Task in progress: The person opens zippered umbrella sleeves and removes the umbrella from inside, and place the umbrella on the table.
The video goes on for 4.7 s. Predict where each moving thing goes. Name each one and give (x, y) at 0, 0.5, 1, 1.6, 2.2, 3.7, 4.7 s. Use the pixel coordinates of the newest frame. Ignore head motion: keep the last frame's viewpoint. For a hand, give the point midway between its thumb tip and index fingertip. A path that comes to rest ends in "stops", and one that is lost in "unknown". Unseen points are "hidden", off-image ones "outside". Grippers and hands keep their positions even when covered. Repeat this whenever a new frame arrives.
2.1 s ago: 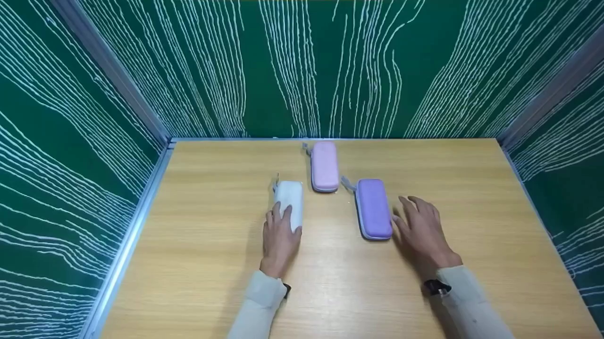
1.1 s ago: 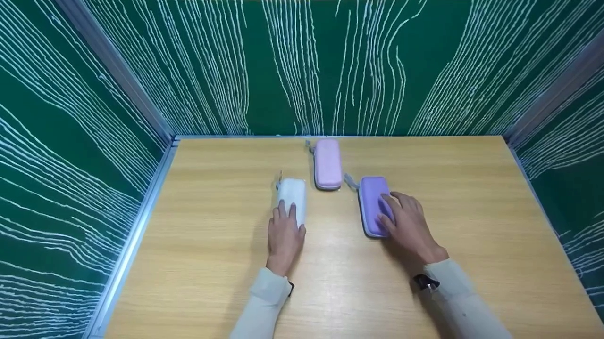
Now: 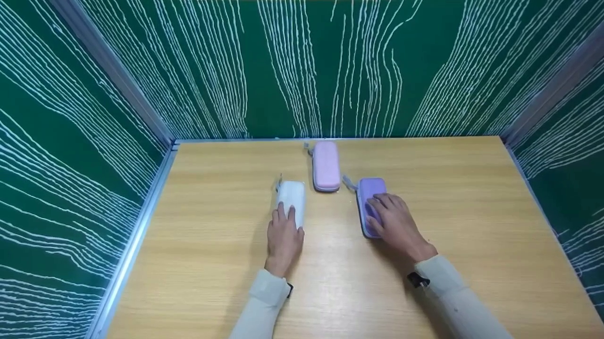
right hand: (380, 206) (374, 207) (367, 207) (361, 205) (355, 205) (346, 201) (335, 196)

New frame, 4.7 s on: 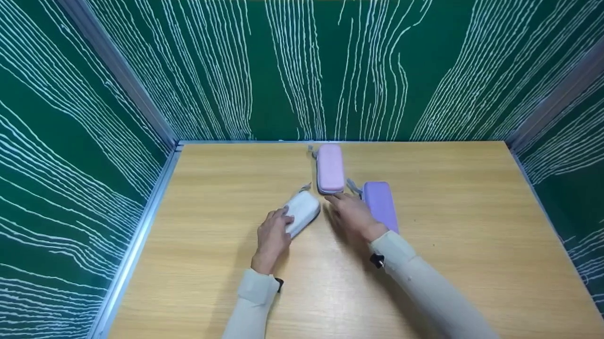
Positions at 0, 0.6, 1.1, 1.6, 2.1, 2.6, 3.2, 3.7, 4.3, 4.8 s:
right hand: (340, 200) (337, 198) (331, 194) (324, 194) (324, 195) (321, 195) (319, 194) (323, 194) (328, 195) (332, 197)

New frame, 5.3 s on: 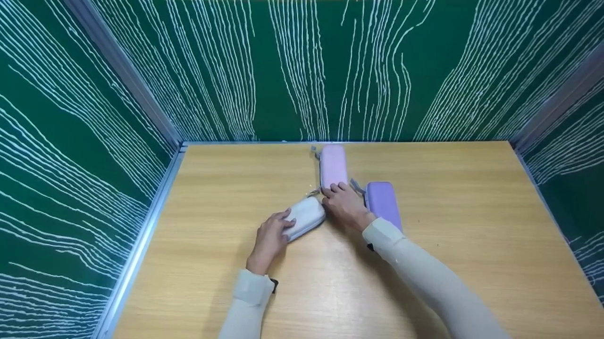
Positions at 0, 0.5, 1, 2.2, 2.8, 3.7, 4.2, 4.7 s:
right hand: (341, 201) (343, 204) (345, 206) (343, 213) (339, 216) (336, 219) (334, 222) (331, 224)

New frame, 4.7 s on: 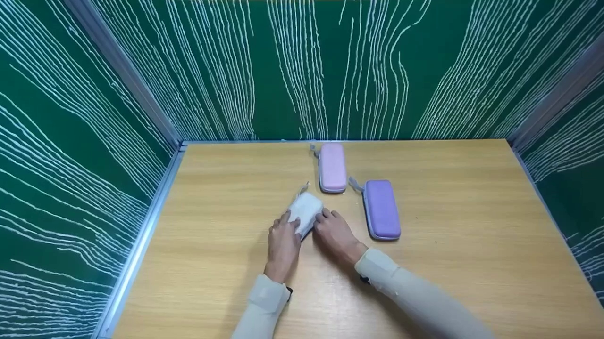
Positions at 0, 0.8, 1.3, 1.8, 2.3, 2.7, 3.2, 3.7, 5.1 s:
left hand: (312, 224) (313, 221) (314, 219) (314, 217) (316, 219) (315, 226) (315, 229) (318, 225) (324, 221)

